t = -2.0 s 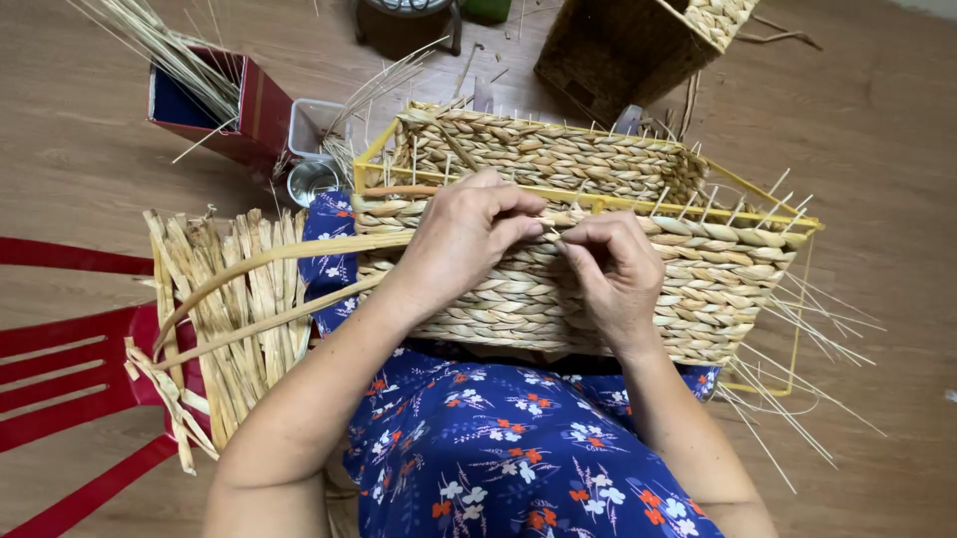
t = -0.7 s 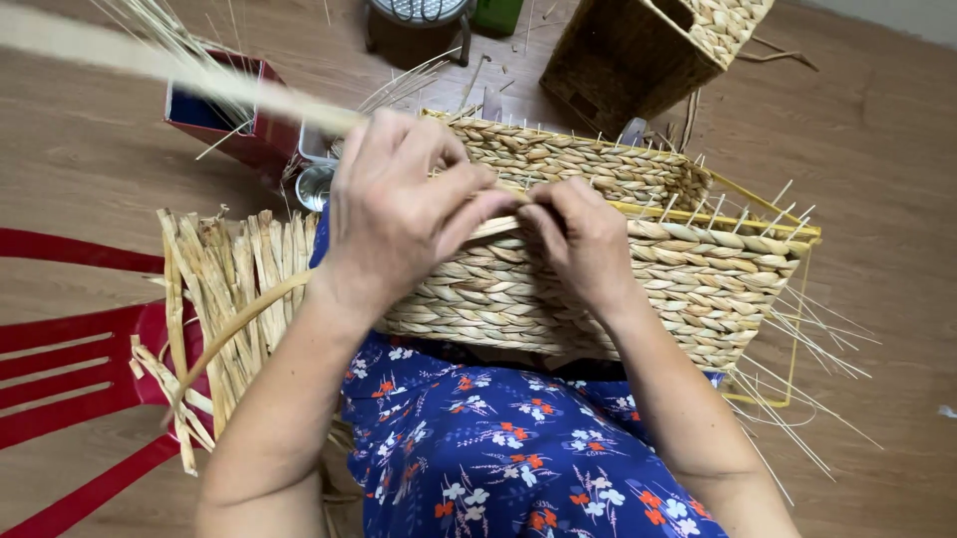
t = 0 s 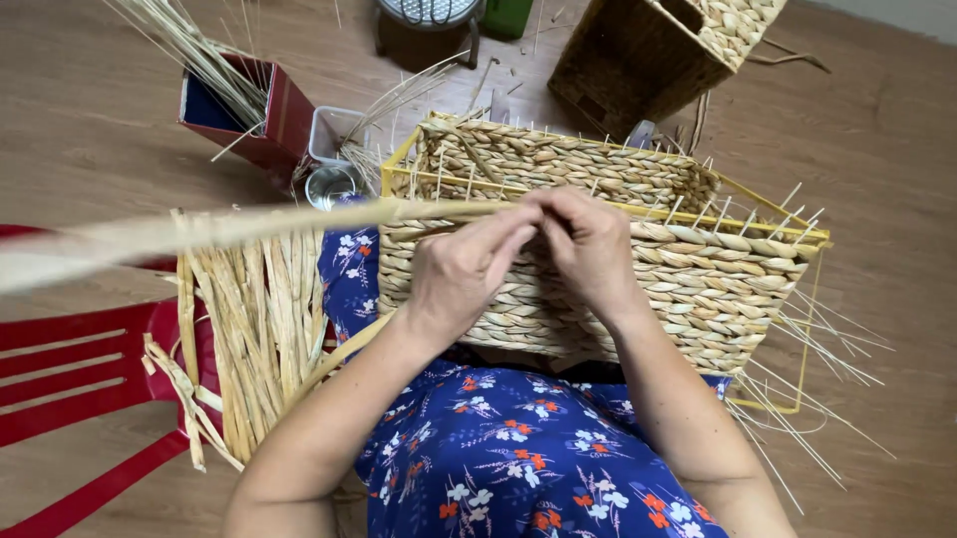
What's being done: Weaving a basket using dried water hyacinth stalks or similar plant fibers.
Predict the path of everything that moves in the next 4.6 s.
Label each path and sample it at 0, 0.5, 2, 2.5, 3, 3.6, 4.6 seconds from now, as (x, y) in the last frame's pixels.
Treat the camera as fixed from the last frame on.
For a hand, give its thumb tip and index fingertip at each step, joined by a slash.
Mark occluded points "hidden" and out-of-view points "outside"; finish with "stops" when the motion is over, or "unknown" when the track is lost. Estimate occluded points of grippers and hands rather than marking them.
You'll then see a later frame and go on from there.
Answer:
long tapered water hyacinth stalk: (351, 344) (340, 336) (240, 242) (279, 231) (261, 269) (304, 278) (282, 270)
shorter blunt water hyacinth stalk: (224, 227) (294, 200) (311, 333) (305, 319) (192, 193) (495, 79) (270, 190)
left hand: (534, 236)/(539, 219) (513, 271)/(509, 219) (490, 230)/(479, 191) (463, 249)/(478, 191) (440, 206)/(439, 201) (483, 200)/(485, 184) (436, 239)/(451, 196)
right hand: (542, 213)/(530, 197) (538, 199)/(540, 192) (508, 217)/(497, 199) (510, 197)/(511, 185) (480, 213)/(484, 197) (507, 196)/(507, 181) (476, 203)/(476, 183)

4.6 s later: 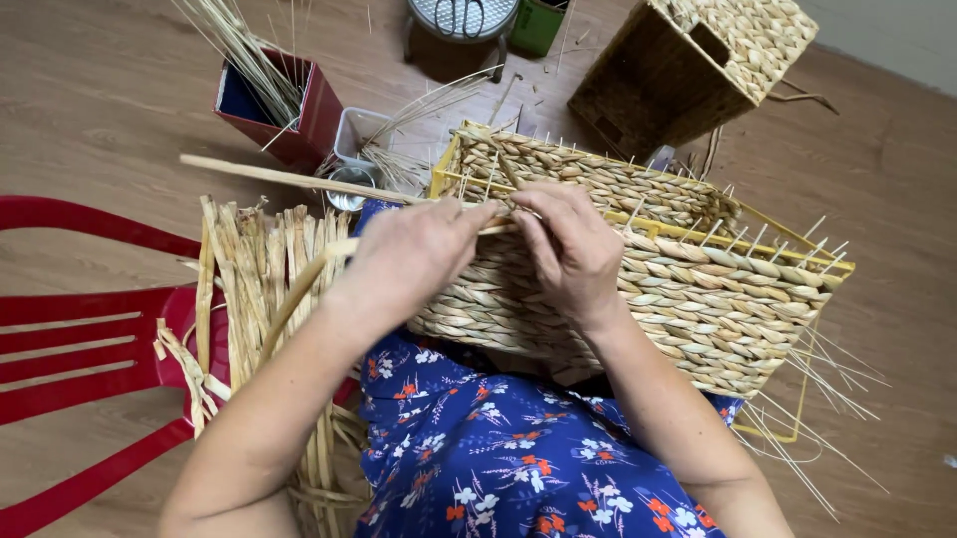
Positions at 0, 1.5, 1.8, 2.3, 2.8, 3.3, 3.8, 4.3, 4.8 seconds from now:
long tapered water hyacinth stalk: (321, 262) (401, 67) (425, 52) (410, 270) (383, 117) (465, 209) (339, 228) (463, 218) hidden
shorter blunt water hyacinth stalk: (321, 182) (302, 168) (319, 166) (310, 204) (311, 254) (302, 248) (310, 279) (275, 318) (270, 208)
left hand: (470, 243)/(488, 202) (486, 181)/(476, 174) (491, 186)/(501, 183) (484, 242)/(481, 227) (481, 245)/(480, 236) (455, 211)/(446, 189) (463, 225)/(475, 196) (449, 222)/(430, 216) (445, 227)/(444, 207)
right hand: (518, 210)/(521, 191) (514, 200)/(518, 188) (519, 196)/(525, 186) (505, 244)/(500, 202) (487, 208)/(499, 203) (498, 209)/(490, 196) (505, 223)/(500, 188) (496, 207)/(504, 196) (481, 230)/(482, 191)

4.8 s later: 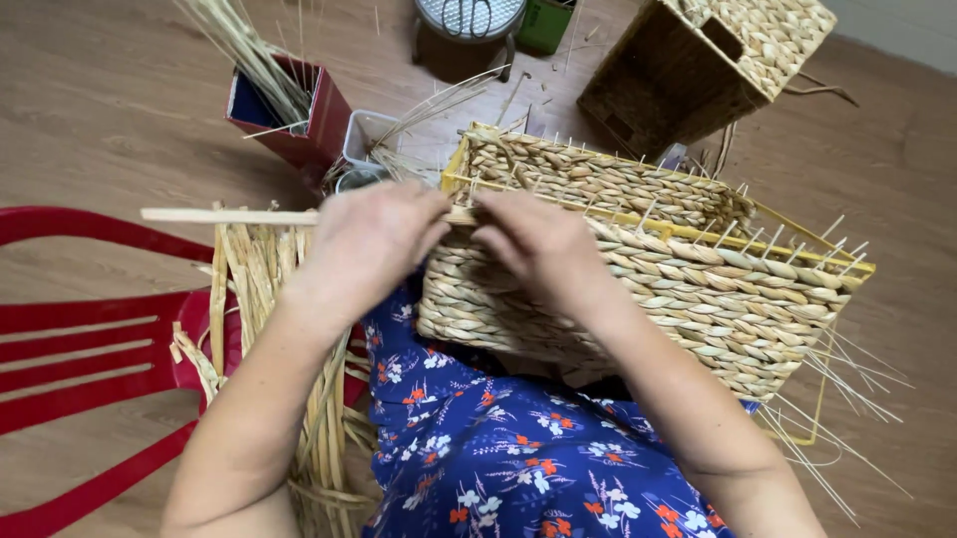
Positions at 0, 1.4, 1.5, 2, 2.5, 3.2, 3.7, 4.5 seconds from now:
long tapered water hyacinth stalk: hidden (449, 237) (447, 237) (213, 225) (349, 207) (377, 147) (332, 88) (453, 247)
shorter blunt water hyacinth stalk: (269, 217) (311, 218) (333, 206) (267, 166) (442, 254) (420, 256) (411, 258) (410, 277)
left hand: (443, 231)/(442, 211) (433, 220)/(413, 195) (458, 262)/(438, 220) (442, 221)/(416, 213) (450, 240)/(435, 235) (439, 200)/(448, 194) (434, 196)/(444, 190) (415, 195)/(412, 181)
right hand: (479, 234)/(479, 194) (473, 204)/(475, 191) (481, 193)/(484, 175) (454, 207)/(462, 196) (458, 200)/(465, 182) (473, 236)/(459, 200) (468, 234)/(468, 223) (585, 288)/(571, 272)

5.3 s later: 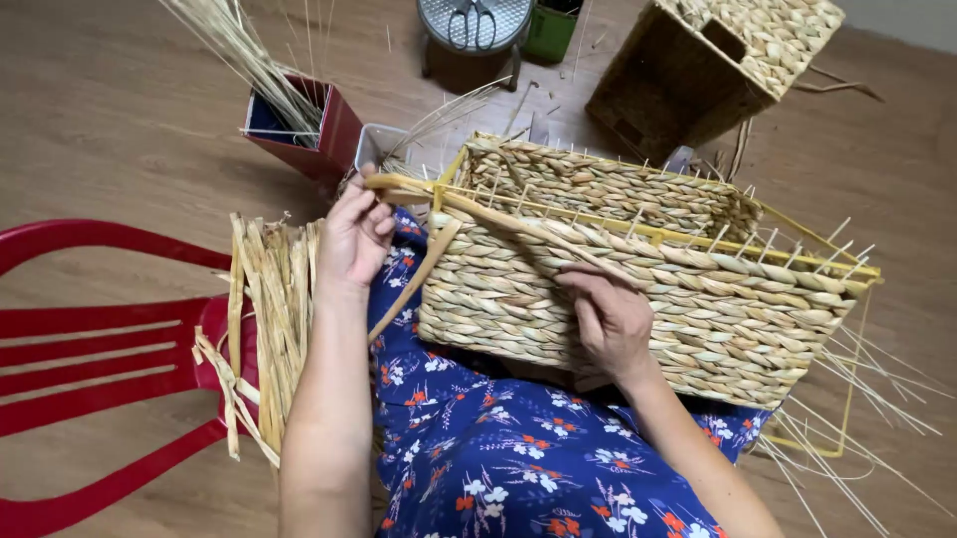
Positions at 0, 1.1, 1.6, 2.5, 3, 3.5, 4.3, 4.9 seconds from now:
woven basket with yellow wire frame: (628, 272) (616, 267) (627, 268) (620, 280) (596, 287) (653, 295) (666, 288) (637, 285)
long tapered water hyacinth stalk: (478, 209) (270, 198) (260, 224) (431, 271) (557, 377) (637, 411) (624, 399) (677, 396)
shorter blunt water hyacinth stalk: (414, 281) (428, 249) (425, 242) (414, 216) (531, 350) (744, 332) (722, 370) outside
left hand: (368, 191)/(371, 173) (432, 284)/(418, 274) (432, 195)/(428, 193) (389, 146)/(402, 143) (361, 174)/(365, 160) (476, 278)/(455, 242) (507, 285)/(484, 247) (838, 385)/(844, 366)
right hand: (582, 294)/(566, 280) (451, 195)/(425, 146) (457, 195)/(435, 162) (480, 262)/(470, 244) (707, 388)/(691, 371) (851, 375)/(848, 354) (820, 362)/(850, 341) (843, 359)/(854, 352)

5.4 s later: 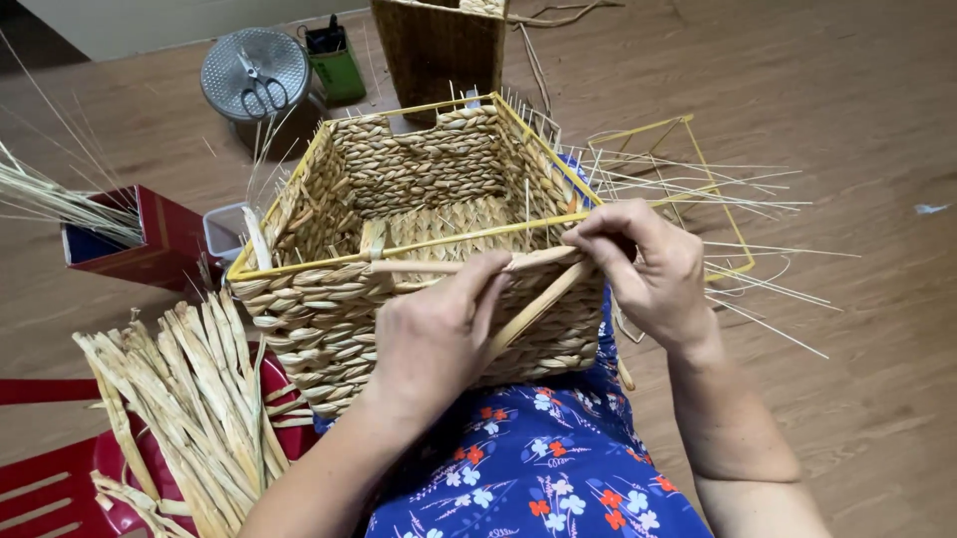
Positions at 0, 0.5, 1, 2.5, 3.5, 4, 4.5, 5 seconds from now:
long tapered water hyacinth stalk: (531, 311) (564, 280) (495, 300) (396, 309) (227, 402) (228, 275) (288, 452) (288, 448)
shorter blunt water hyacinth stalk: (464, 266) (460, 271) hidden hidden hidden (525, 222) hidden hidden
left hand: (506, 281)/(504, 258) (534, 306)/(537, 289) (505, 256)/(523, 239) (541, 272)/(544, 239) (489, 310)/(475, 294) (535, 250)/(529, 223) (513, 280)/(501, 236) (517, 329)/(518, 255)
right hand: (585, 235)/(585, 221) (619, 244)/(612, 228) (570, 243)/(573, 230) (564, 248)/(551, 235) (538, 276)/(539, 251) (562, 248)/(558, 231) (544, 259)/(531, 246) (550, 240)/(552, 228)

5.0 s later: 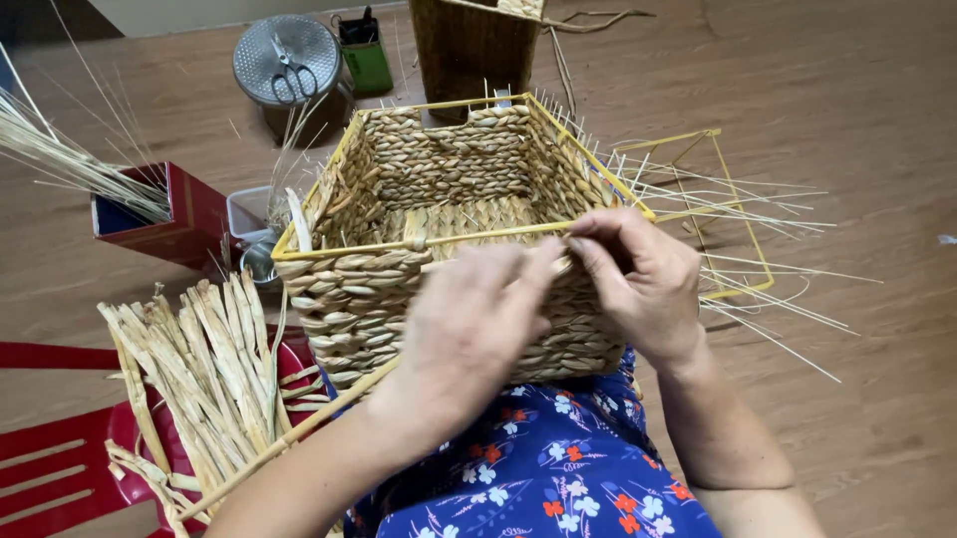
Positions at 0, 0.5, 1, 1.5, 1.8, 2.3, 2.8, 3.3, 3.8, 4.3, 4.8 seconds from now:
long tapered water hyacinth stalk: (307, 426) (223, 320) (277, 311) (462, 119) (463, 131) (564, 119) (284, 244) (497, 349) (486, 373) (531, 181) hidden
shorter blunt water hyacinth stalk: hidden hidden hidden hidden hidden (539, 300) hidden hidden hidden (542, 270) (535, 291)
left hand: (542, 322)/(551, 247) (473, 282)/(498, 246) (495, 250)/(502, 241) (525, 273)/(529, 249) (524, 276)/(525, 261) (551, 264)/(521, 218) (538, 260)/(530, 248) (528, 263)/(537, 235) (544, 272)/(538, 245) (520, 277)/(509, 246) (514, 269)/(494, 262)
right hand: (579, 235)/(582, 223) (558, 263)/(552, 242) (562, 253)/(557, 235) (570, 246)/(574, 231) (572, 252)/(576, 242) (572, 285)/(582, 251) (569, 211)/(547, 199) (544, 229)/(525, 227) (549, 234)/(518, 232) (562, 145)/(553, 141) (539, 250)/(520, 255)

